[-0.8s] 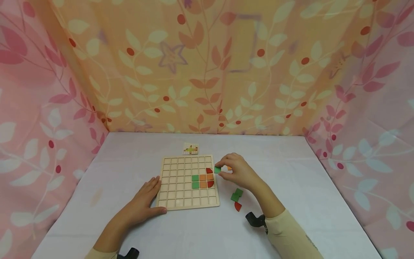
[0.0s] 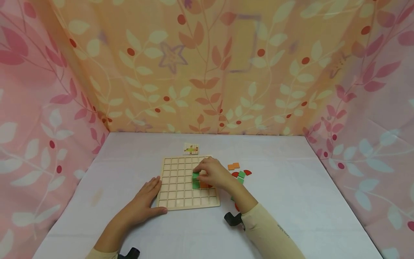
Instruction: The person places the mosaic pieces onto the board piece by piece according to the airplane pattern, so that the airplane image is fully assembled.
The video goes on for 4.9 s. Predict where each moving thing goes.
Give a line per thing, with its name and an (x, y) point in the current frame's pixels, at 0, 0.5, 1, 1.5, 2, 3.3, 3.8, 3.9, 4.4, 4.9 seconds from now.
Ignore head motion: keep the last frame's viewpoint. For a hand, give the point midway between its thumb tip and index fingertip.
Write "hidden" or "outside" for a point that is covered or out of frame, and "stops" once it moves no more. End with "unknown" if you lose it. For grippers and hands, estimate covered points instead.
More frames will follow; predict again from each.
green square tile: (195, 176) (190, 178) stops
right hand: (194, 176) (188, 179) (186, 180) (186, 180) (186, 180) (215, 166) (231, 169) (233, 169) (236, 170) (240, 173)

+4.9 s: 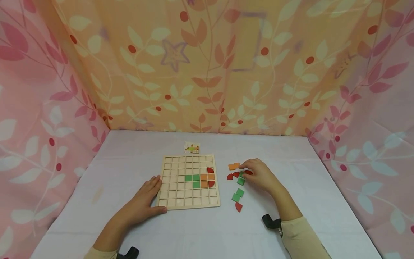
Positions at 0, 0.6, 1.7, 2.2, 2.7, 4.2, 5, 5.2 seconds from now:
green square tile: (242, 174) (242, 175) (242, 175) (244, 175) (245, 176) (232, 171) (203, 174) (199, 176)
right hand: (241, 173) (242, 175) (242, 177) (242, 177) (243, 179) (228, 173) (199, 176) (195, 179)

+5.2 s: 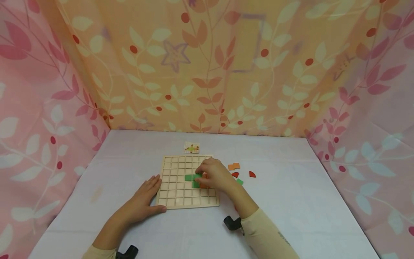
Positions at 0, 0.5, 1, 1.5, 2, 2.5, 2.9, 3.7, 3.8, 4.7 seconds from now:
green square tile: (199, 176) (189, 180) (188, 183) stops
right hand: (194, 178) (185, 183) (183, 187) (183, 187) (183, 187) (184, 185) (193, 172) (238, 172) (238, 171) (238, 182)

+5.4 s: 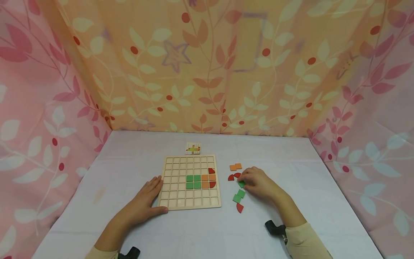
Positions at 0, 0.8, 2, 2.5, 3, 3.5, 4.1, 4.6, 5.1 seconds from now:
green square tile: (241, 183) (243, 181) (238, 172) (223, 169) (210, 170) (199, 172) (185, 175) (180, 177) (182, 178)
right hand: (240, 186) (243, 183) (236, 174) (221, 172) (207, 171) (196, 173) (182, 176) (178, 178) (178, 178)

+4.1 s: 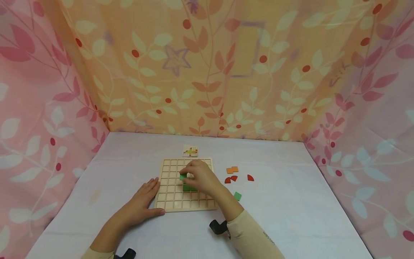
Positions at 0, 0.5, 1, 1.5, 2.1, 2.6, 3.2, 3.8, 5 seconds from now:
right hand: (180, 177) (175, 179) (176, 180) (176, 181) (175, 182) (175, 183) (180, 179) (196, 177) (232, 185)

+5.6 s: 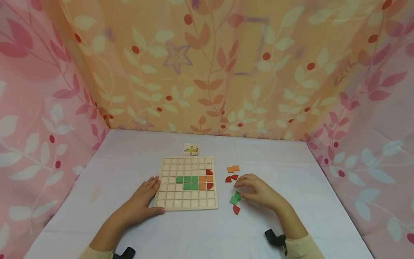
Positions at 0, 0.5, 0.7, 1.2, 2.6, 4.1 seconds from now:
green square tile: (237, 196) (237, 196) (237, 196) (237, 196) (237, 188) (203, 178)
right hand: (237, 193) (237, 197) (237, 197) (237, 198) (235, 192) (200, 180)

